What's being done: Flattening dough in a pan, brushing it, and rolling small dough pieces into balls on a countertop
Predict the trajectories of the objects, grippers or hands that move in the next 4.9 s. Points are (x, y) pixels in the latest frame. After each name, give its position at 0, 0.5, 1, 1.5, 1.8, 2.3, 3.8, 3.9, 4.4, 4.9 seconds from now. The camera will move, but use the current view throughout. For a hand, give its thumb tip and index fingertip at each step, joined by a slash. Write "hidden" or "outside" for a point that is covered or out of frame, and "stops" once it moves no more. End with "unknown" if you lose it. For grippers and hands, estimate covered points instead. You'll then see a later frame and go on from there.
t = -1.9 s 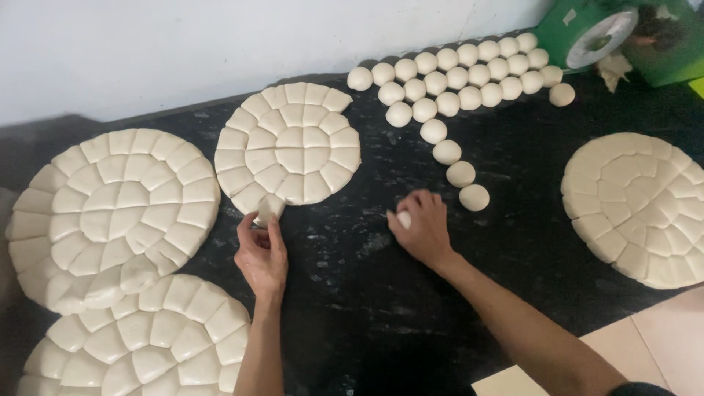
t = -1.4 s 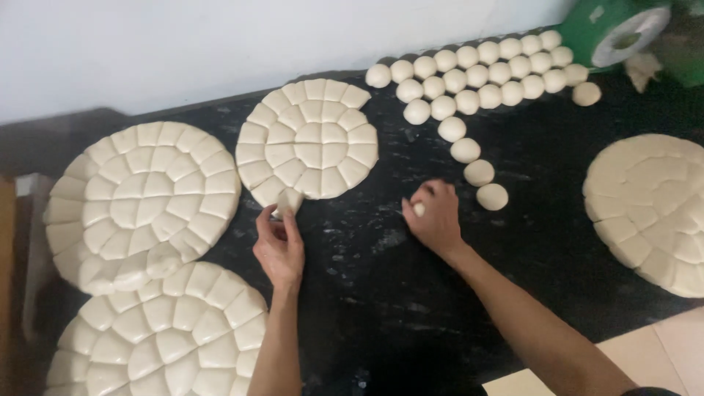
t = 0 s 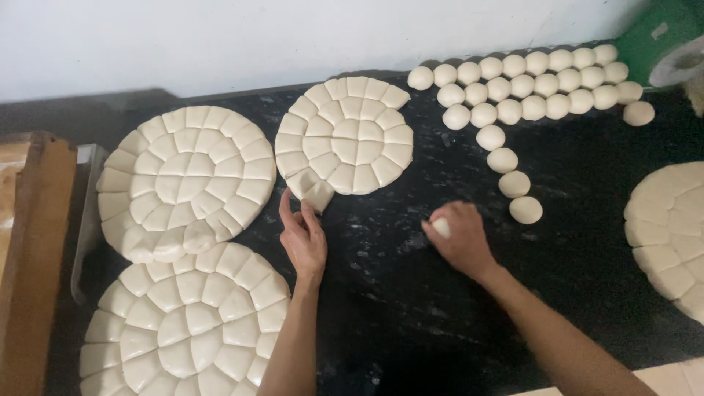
small white dough ball: (442, 228) (451, 203) (446, 217) (463, 141) stops
small white dough piece: (395, 97) (395, 97) (395, 97) (395, 97) (395, 98) (454, 89) hidden (404, 236) (413, 234) hidden
small white dough piece: (319, 196) (319, 196) (319, 196) (319, 196) (319, 196) (319, 196) (342, 284) (342, 284) (334, 285) (334, 285)
left hand: (305, 206)/(288, 189) (307, 204)/(290, 188) (308, 204)/(290, 188) (310, 204)/(292, 188) (309, 203)/(292, 188) (308, 206)/(297, 192) (344, 282)/(326, 277) (344, 275)/(323, 274) (232, 199)/(215, 173) (234, 187)/(220, 163)
right hand: (421, 221)/(433, 219) (431, 194)/(442, 196) (436, 226)/(447, 195) (450, 144)/(470, 112) (392, 102)/(405, 105) (438, 90)/(458, 77) (403, 216)/(422, 214) (381, 234)/(398, 233) (392, 224)/(407, 233) (417, 234)/(425, 245)

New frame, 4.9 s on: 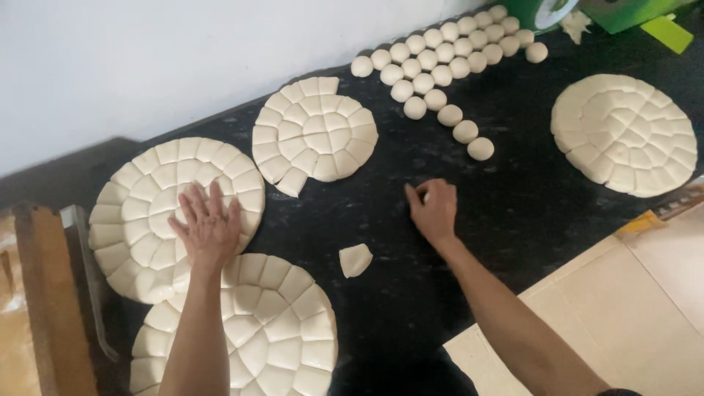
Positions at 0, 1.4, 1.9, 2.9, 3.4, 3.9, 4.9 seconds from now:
small white dough piece: (354, 260) (354, 260) (354, 260) (408, 250) hidden hidden (438, 214)
left hand: (238, 201)/(215, 186) (241, 196)/(216, 181) (231, 198)/(208, 181) (285, 177)/(279, 183) stops
right hand: (411, 192)/(420, 200) (493, 175)/(518, 150) (413, 203)/(417, 187) (391, 244)/(403, 243) (403, 216)/(417, 213) (410, 195)/(424, 201) (424, 205)/(433, 206)

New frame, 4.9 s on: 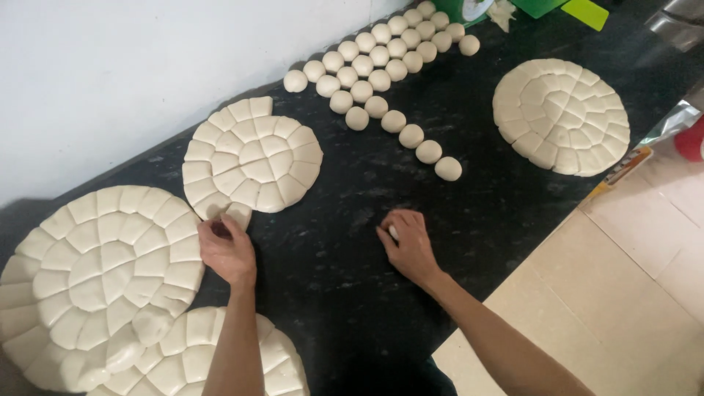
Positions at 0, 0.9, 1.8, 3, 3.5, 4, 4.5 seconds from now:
small white dough piece: (394, 232) (425, 221) (472, 189) stops
small white dough piece: (238, 216) (240, 218) (335, 230) (391, 211) (399, 202) (409, 207) (413, 208)
small white dough piece: (290, 189) (290, 189) (290, 189) (278, 217) (311, 268) (333, 248) (334, 243)
left hand: (223, 215)/(219, 222) (224, 223)/(218, 232) (336, 239)/(322, 238) (282, 223)/(276, 231) (317, 260)/(292, 271) (343, 251)/(335, 237) (345, 243)/(335, 228)
right hand: (378, 226)/(387, 225) (409, 223)/(421, 208) (426, 212)/(430, 199) (362, 213)/(384, 206) (372, 199)/(395, 198) (388, 204)/(402, 204) (390, 204)/(404, 206)

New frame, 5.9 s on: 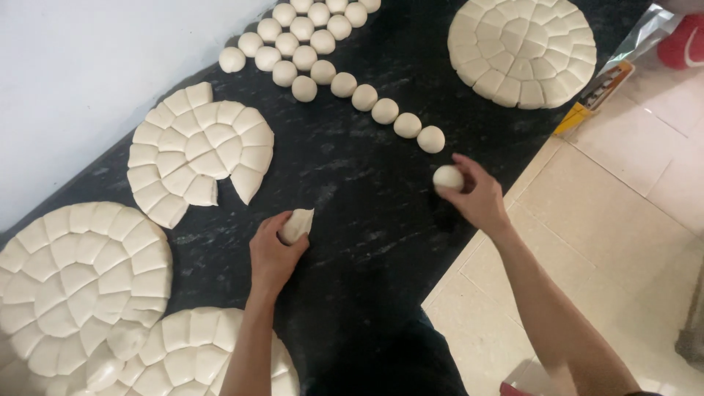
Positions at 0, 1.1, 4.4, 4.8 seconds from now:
small white dough piece: (448, 178) (456, 154) stops
small white dough piece: (296, 225) (380, 196) hidden (365, 201)
small white dough piece: (167, 211) (167, 211) (286, 226) (284, 227)
left hand: (306, 235)/(290, 211) (225, 218)/(225, 216) (286, 211)/(270, 219) (285, 214)/(271, 222)
right hand: (436, 195)/(452, 157) (357, 198)/(368, 186) (334, 228)/(347, 221) (342, 198)/(357, 200)

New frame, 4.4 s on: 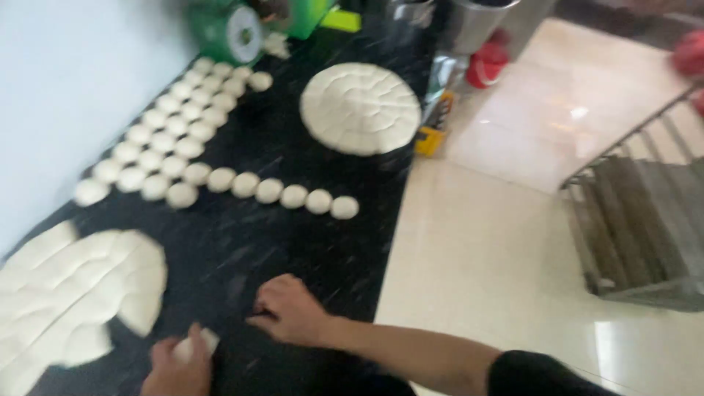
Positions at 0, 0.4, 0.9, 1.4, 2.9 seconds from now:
small white dough piece: hidden (270, 284) (351, 258) (372, 217) (351, 223)
small white dough piece: (196, 345) (191, 349) (196, 351) (205, 356) hidden
left hand: (194, 328)/(178, 345) (192, 332)/(178, 348) (194, 333)/(178, 352) (210, 347)/(182, 354) (93, 373)/outside
right hand: (249, 324)/(260, 311) (249, 290)/(265, 285) (343, 270)/(344, 238) (357, 224)/(375, 186) (194, 349)/(213, 337)

